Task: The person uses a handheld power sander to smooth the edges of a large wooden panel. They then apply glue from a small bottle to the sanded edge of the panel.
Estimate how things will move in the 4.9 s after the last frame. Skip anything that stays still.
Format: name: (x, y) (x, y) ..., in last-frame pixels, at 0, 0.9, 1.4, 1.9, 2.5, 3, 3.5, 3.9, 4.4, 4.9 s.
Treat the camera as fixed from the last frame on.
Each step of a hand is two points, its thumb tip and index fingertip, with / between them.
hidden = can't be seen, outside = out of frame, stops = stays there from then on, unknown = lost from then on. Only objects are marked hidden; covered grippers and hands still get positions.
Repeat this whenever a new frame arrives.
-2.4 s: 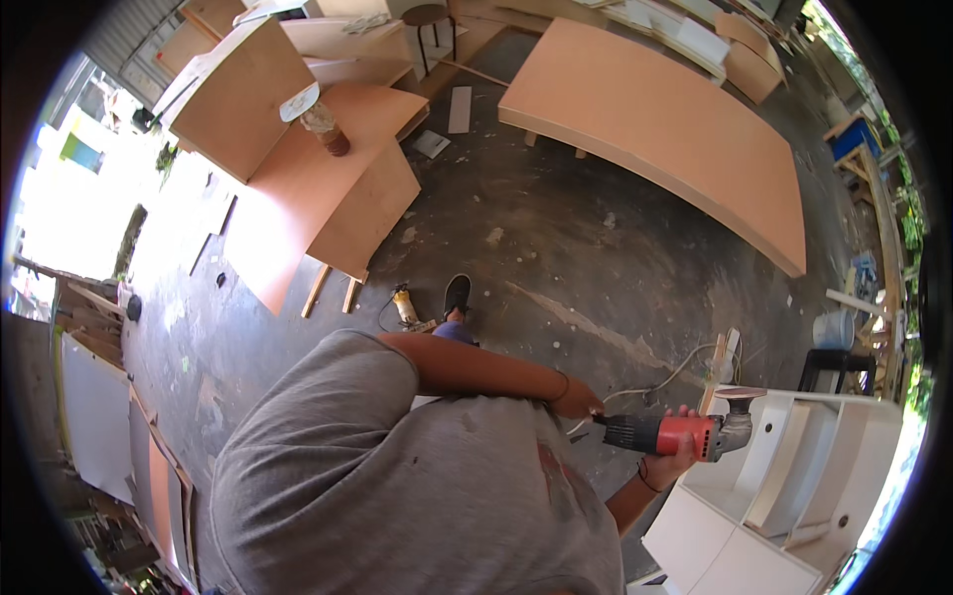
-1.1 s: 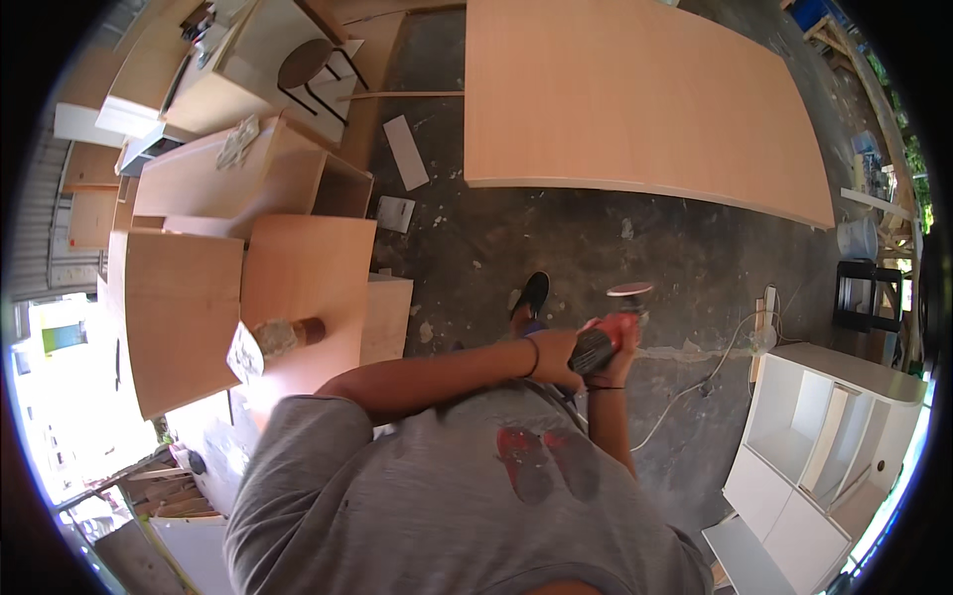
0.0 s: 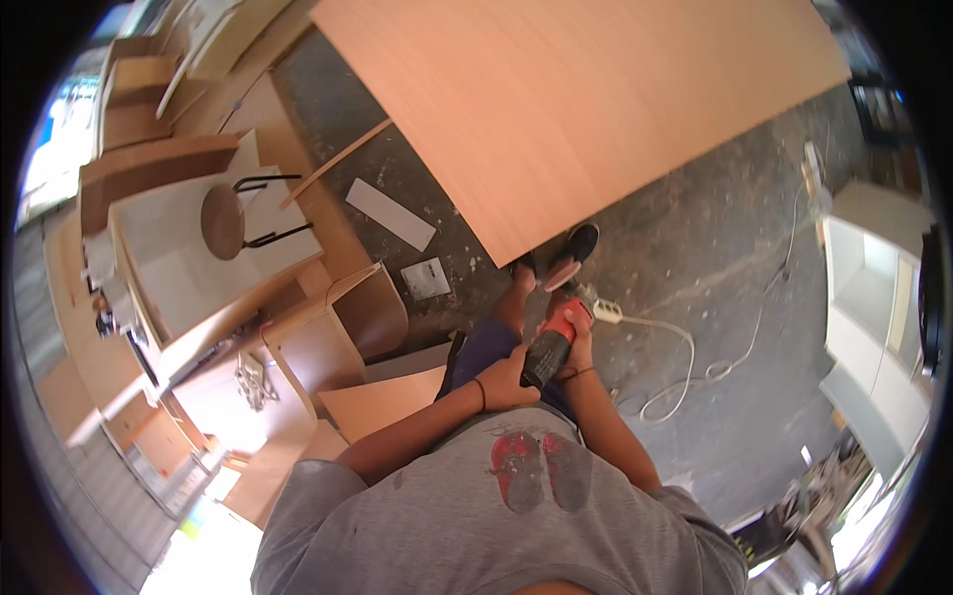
red and black power sander: (555, 336) (524, 331) (526, 324) (523, 317) (539, 307) (520, 315) (544, 300) (589, 274) (618, 251) (630, 249)
left hand: (538, 392)/(529, 348) (502, 378)/(497, 342) (522, 363)/(497, 340) (521, 348)/(496, 329) (532, 339)/(511, 319) (509, 347)/(489, 325) (531, 334)/(514, 311) (583, 299)/(555, 285) (613, 272)/(594, 266) (627, 276)/(600, 264)
right hand: (574, 309)/(558, 309) (533, 313)/(517, 320) (533, 307)/(517, 314) (529, 300)/(515, 306) (545, 291)/(528, 298) (527, 298)/(512, 303) (551, 284)/(536, 290) (594, 254)/(580, 259) (617, 232)/(603, 237) (633, 232)/(618, 239)

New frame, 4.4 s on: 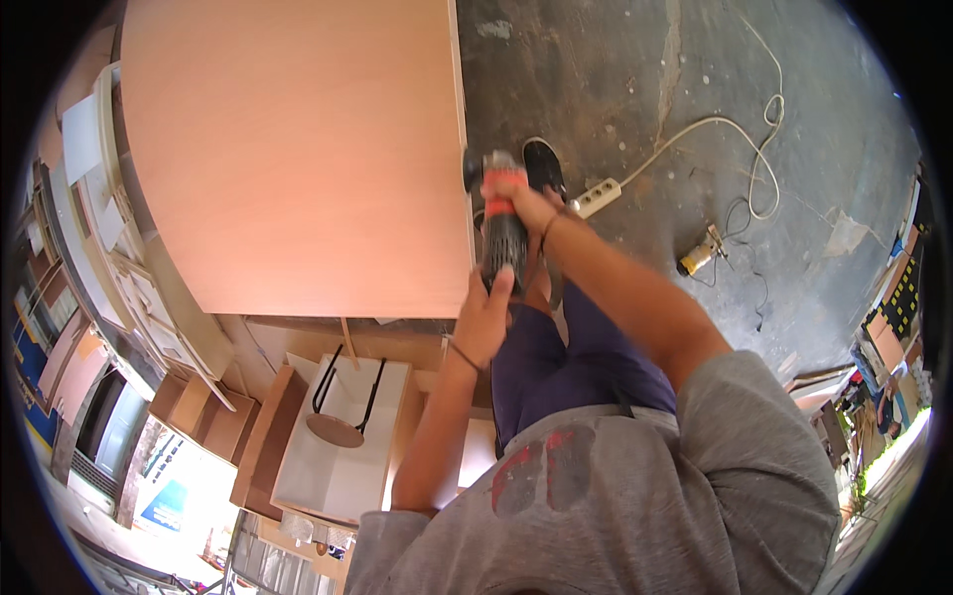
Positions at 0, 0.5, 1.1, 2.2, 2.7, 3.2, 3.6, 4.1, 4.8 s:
red and black power sander: (503, 214) (505, 205) (505, 95) outside (507, 67) (504, 47) outside outside outside
left hand: (505, 272)/(496, 268) (517, 265)/(499, 259) (526, 152)/(500, 146) (521, 23)/(511, 55) (513, 88)/(548, 120) (503, 48)/(545, 81) outside/(544, 13) outside outside
right hand: (485, 194)/(487, 204) (489, 184)/(494, 198) (489, 74)/(494, 93) outside (489, 53)/(492, 80) (493, 33)/(497, 64) outside/(496, 7) outside outside

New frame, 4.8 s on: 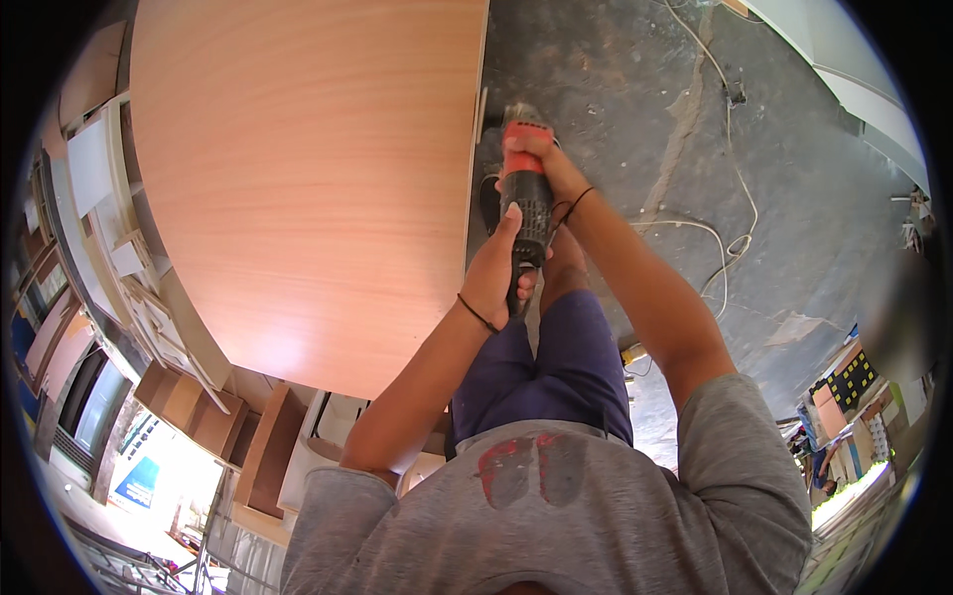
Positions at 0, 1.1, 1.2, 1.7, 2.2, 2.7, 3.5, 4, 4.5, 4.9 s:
red and black power sander: (524, 173) (544, 270) (533, 275) (516, 273) (517, 242) (520, 225) (515, 261) (521, 199) (571, 225) (586, 240)
left hand: (509, 216)/(542, 250) (493, 298)/(497, 301) (510, 315)/(537, 326) (509, 304)/(537, 318) (509, 275)/(537, 292) (505, 259)/(534, 272) (508, 290)/(535, 303) (511, 226)/(540, 246) (463, 228)/(424, 195) (458, 189)/(431, 146)
right hand: (512, 143)/(509, 158) (543, 239)/(534, 247) (528, 248)/(523, 250) (509, 245)/(513, 244) (514, 212)/(508, 229) (511, 199)/(509, 213) (505, 235)/(506, 238) (511, 167)/(509, 183) (577, 188)/(560, 199) (599, 204)/(575, 220)

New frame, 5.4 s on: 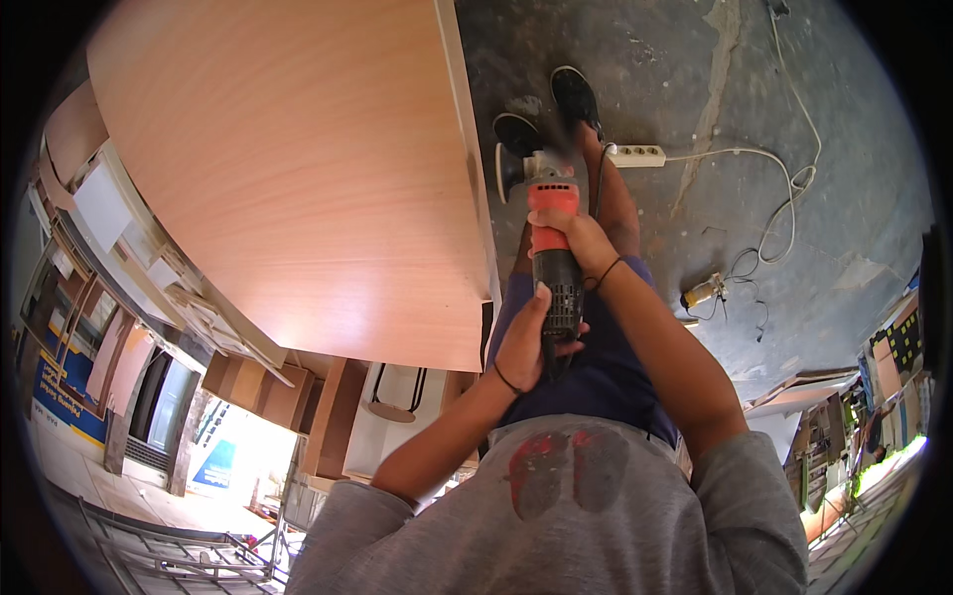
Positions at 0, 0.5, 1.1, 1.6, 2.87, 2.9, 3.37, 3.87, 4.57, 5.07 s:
red and black power sander: (554, 245) (523, 239) (522, 238) (517, 244) (516, 219) (518, 234) (518, 224) (521, 187) (685, 173) (669, 189)
left hand: (538, 281)/(562, 295) (524, 283)/(541, 291) (518, 281)/(538, 289) (512, 287)/(532, 295) (512, 269)/(536, 283) (513, 282)/(536, 297) (516, 277)/(536, 286) (518, 234)/(541, 247) (497, 161)/(462, 121) (487, 153)/(455, 115)
right hand: (538, 214)/(540, 219) (509, 214)/(511, 224) (501, 208)/(507, 222) (500, 206)/(508, 224) (500, 187)/(506, 209) (501, 204)/(506, 224) (499, 196)/(506, 214) (502, 153)/(507, 165) (690, 124)/(662, 144) (685, 137)/(652, 158)

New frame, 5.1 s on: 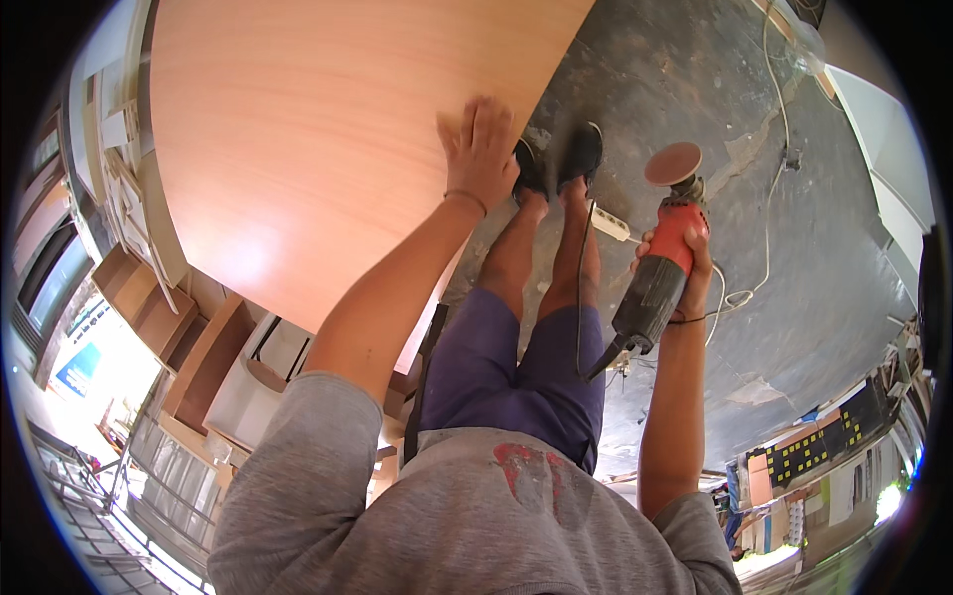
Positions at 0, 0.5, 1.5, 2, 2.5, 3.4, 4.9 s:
red and black power sander: (661, 260) (662, 274) (540, 246) (546, 239) (549, 238) (585, 170) (670, 21)
left hand: (508, 159)/(505, 112) (507, 151)/(500, 109) (526, 282)/(547, 307) (534, 270)/(553, 304) (536, 274)/(552, 307) (572, 203)/(589, 240) (673, 21)/(694, 69)
right hand: (695, 228)/(657, 231) (692, 248)/(655, 246) (543, 214)/(527, 227) (548, 205)/(533, 222) (551, 203)/(537, 222) (585, 136)/(567, 158) outside/(637, 22)

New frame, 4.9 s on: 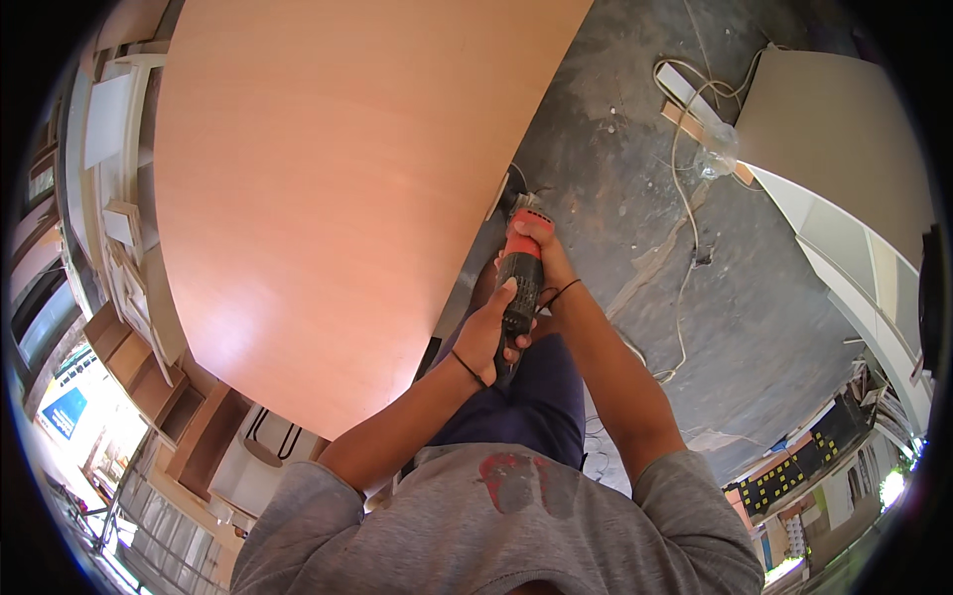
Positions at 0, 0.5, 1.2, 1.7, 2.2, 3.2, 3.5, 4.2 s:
red and black power sander: (523, 253) (569, 171) (547, 224) (595, 128) (603, 104) (629, 59) (635, 39) (651, 9)
left hand: (508, 280)/(529, 302) (568, 190)/(580, 218) (546, 245)/(559, 279) (591, 142)/(610, 179) (606, 108)/(623, 148) (626, 60)/(645, 97) (639, 32)/(659, 66) (654, 6)/(676, 38)
right hand: (522, 224)/(510, 237) (569, 141)/(553, 162) (544, 195)/(530, 219) (589, 101)/(571, 127) (595, 82)/(580, 106) (616, 37)/(596, 62) (621, 22)/(604, 45) outside/(626, 17)

